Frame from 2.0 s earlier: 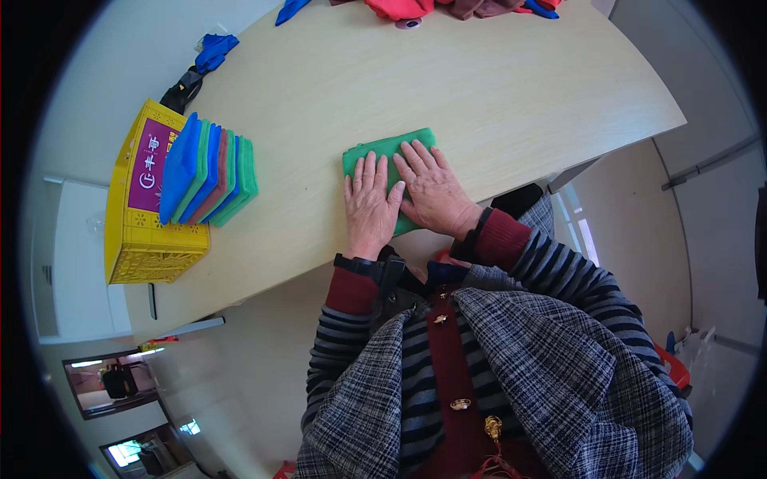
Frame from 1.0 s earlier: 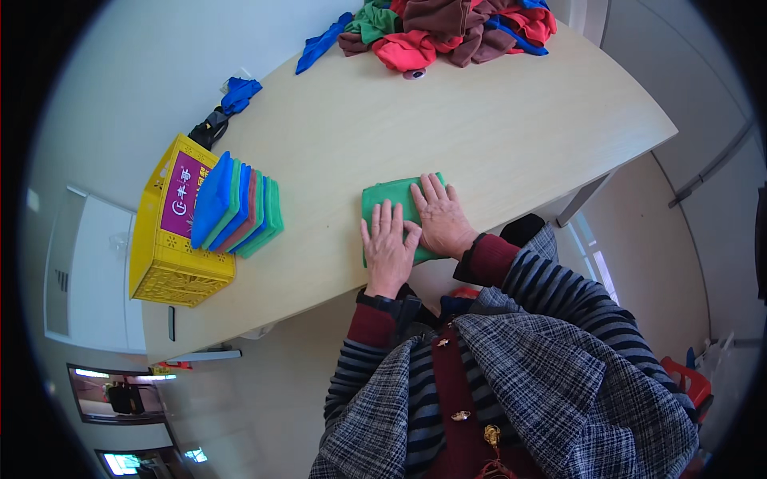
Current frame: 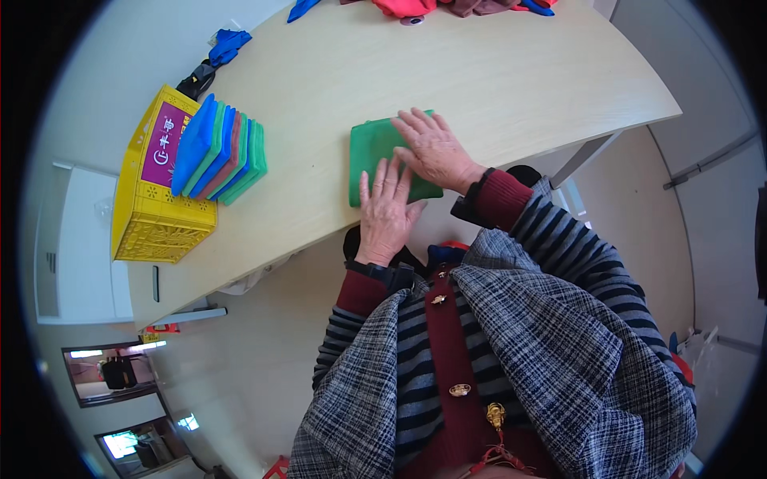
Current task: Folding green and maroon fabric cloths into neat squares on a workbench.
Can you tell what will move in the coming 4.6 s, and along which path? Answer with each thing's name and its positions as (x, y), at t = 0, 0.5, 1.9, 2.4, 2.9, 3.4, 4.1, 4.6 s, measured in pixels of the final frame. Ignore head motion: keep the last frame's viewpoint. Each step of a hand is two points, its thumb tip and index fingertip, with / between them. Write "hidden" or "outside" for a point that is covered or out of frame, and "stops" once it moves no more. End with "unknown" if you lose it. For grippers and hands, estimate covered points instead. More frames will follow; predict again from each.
green cloth: (394, 159) (394, 159) (166, 150) (175, 152) (191, 132) (178, 158) stops
left hand: (423, 202)/(408, 165) (428, 218)/(421, 184) (148, 161)/(158, 151) (157, 168)/(165, 161) (169, 156)/(178, 149) (265, 187)/(269, 192) (346, 191)/(344, 195) (347, 197)/(343, 200)
right hand: (403, 149)/(402, 118) (404, 148)/(402, 120) (412, 187)/(409, 157) (410, 189)/(408, 158) (427, 177)/(426, 147) (423, 159)/(417, 136) outside outside

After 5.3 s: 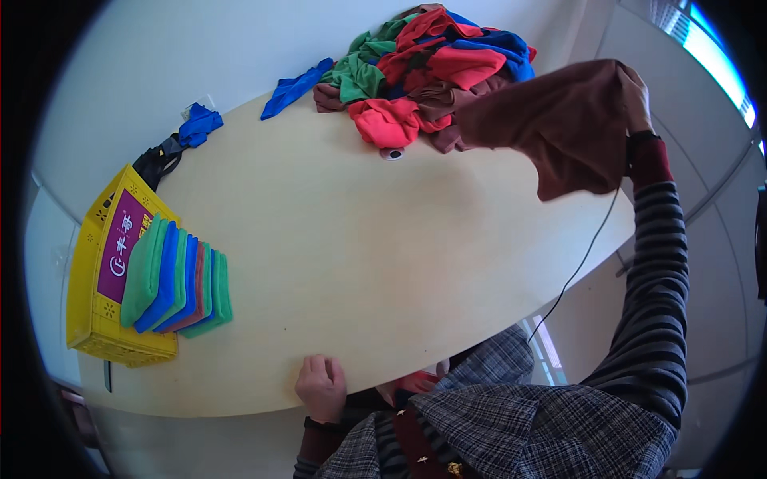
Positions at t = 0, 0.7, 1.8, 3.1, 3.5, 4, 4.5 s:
maroon cloth: (561, 123) (648, 267) (310, 356) (338, 376) (328, 385) outside outside
left hand: (332, 361)/(328, 364) (321, 359)/(319, 363) (268, 334)/(254, 330) (285, 339)/(278, 328) (326, 305)/(317, 296) (153, 397)/(151, 388) outside/(130, 470)
right hand: (622, 64)/(615, 60) (406, 130)/(406, 133) (356, 262)/(357, 252) (412, 300)/(407, 294) (403, 311)/(377, 303) (376, 316)/(366, 310) (466, 294)/(467, 291)

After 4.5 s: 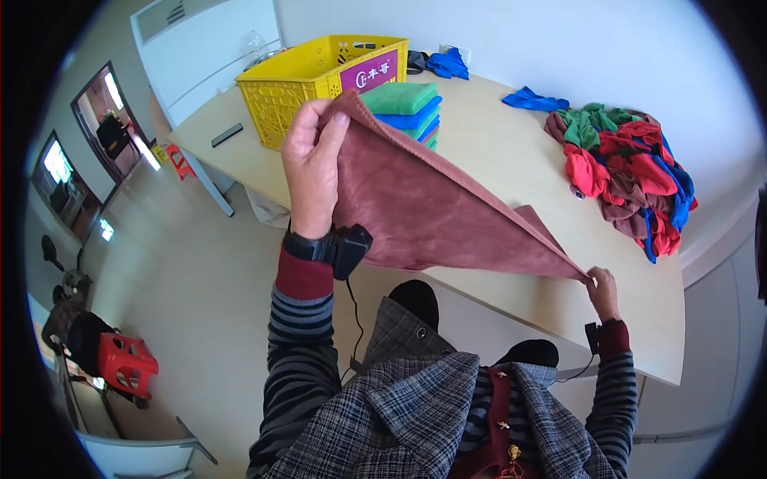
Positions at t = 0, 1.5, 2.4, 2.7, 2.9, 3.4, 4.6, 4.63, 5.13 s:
maroon cloth: (437, 210) (531, 241) (555, 252) (550, 250) (546, 246) (518, 245) (609, 216) (610, 219) (596, 194)
left hand: (341, 113)/(343, 102) (463, 133)/(458, 139) (548, 212)/(556, 208) (550, 225)/(558, 223) (545, 209)/(546, 207) (512, 185)/(509, 183) (541, 94)/(540, 99) (544, 96)/(543, 101) (543, 92)/(539, 90)
right hand: (588, 276)/(590, 275) (620, 226)/(616, 224) (563, 207)/(553, 199) (561, 218)/(552, 213) (564, 237)/(557, 231) (556, 265)/(549, 260) (676, 217)/(673, 204) (677, 218)/(675, 205) (676, 195)/(673, 185)

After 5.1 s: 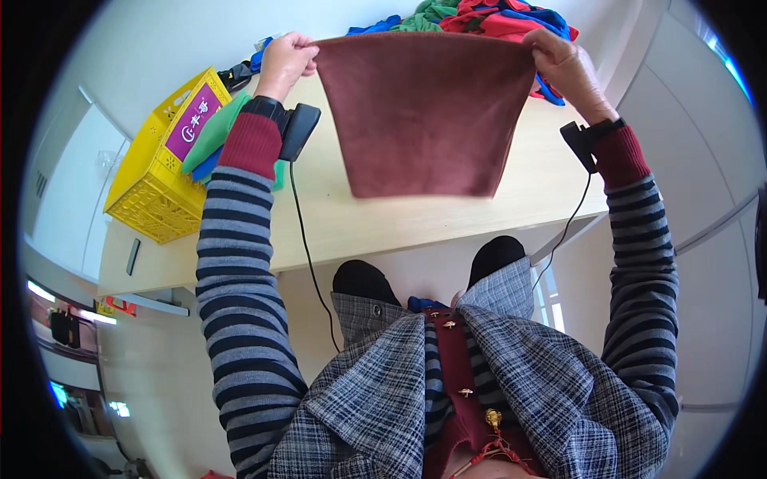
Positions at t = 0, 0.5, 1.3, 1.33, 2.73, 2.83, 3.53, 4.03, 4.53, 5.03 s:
maroon cloth: (423, 114) (410, 170) (412, 177) (411, 177) (403, 187) stops
left hand: (319, 50)/(316, 51) (281, 145)/(281, 144) (373, 249)/(376, 236) (368, 248)/(371, 235) (351, 252)/(353, 248) (346, 248)/(349, 245) (394, 188)/(394, 161) (392, 142)/(385, 124) (422, 125)/(416, 109) (451, 120)/(445, 104)
right hand: (538, 48)/(528, 39) (399, 244)/(384, 235) (459, 210)/(456, 189) (458, 212)/(454, 192) (421, 237)/(410, 216) (432, 219)/(426, 196) (447, 209)/(449, 182) (458, 208)/(460, 183) (458, 204)/(459, 178) (459, 202)/(461, 176)

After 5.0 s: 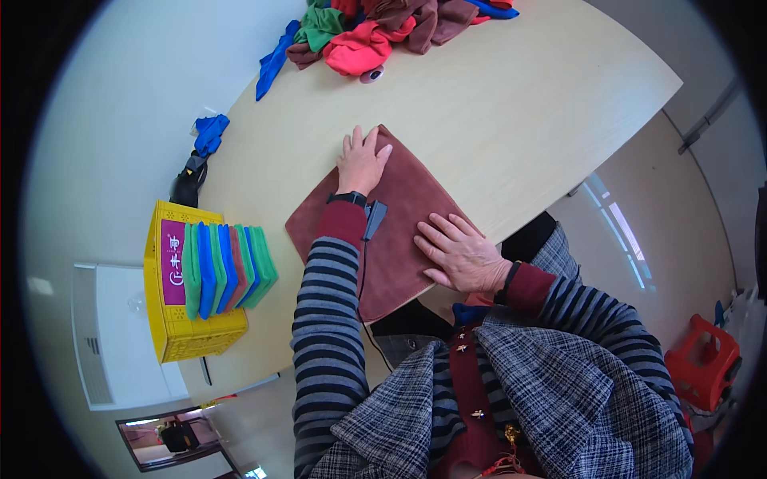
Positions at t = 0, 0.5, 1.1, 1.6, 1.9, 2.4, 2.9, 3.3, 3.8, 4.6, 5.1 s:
left hand: (391, 149)/(376, 129) (386, 160)/(370, 141) (366, 343)/(343, 323) (365, 303)/(346, 283) unknown
right hand: (428, 271)/(419, 236) (426, 284)/(415, 251) unknown

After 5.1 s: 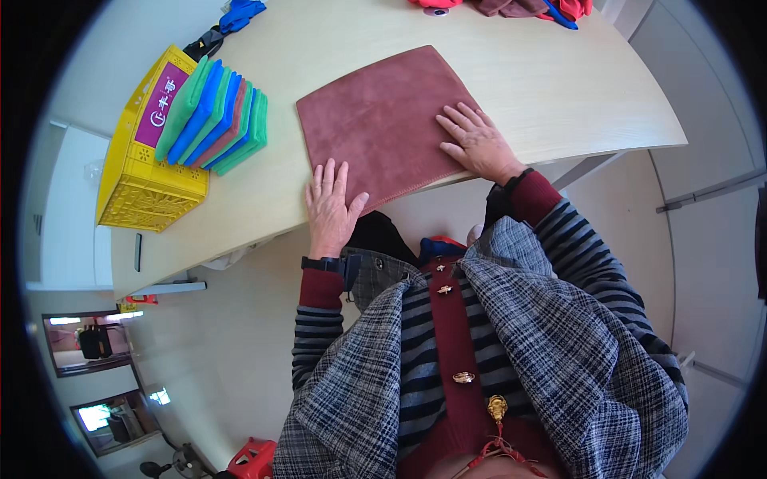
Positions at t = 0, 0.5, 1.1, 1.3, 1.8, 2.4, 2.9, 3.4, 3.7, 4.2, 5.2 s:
maroon cloth: (386, 127) (388, 135) (387, 143) (385, 133) (384, 132) (386, 143) (393, 134) stops
left hand: (366, 193)/(345, 163) (345, 216)/(346, 189) (310, 218)/(310, 205) (294, 148)/(295, 145) (295, 153)/(289, 148) (309, 172)/(292, 158) (320, 164)/(303, 148) (383, 175)/(381, 164) (385, 169)/(383, 157) (389, 226)/(372, 193) (419, 239)/(400, 203)
right hand: (443, 149)/(442, 116) (460, 175)/(451, 132) (489, 153)/(478, 148) (453, 87)/(452, 88) (454, 80)/(458, 84) (473, 109)/(479, 114) (470, 115)/(472, 102) (417, 177)/(409, 153) (420, 168)/(412, 134) (401, 197)/(399, 161) (438, 203)/(433, 169)

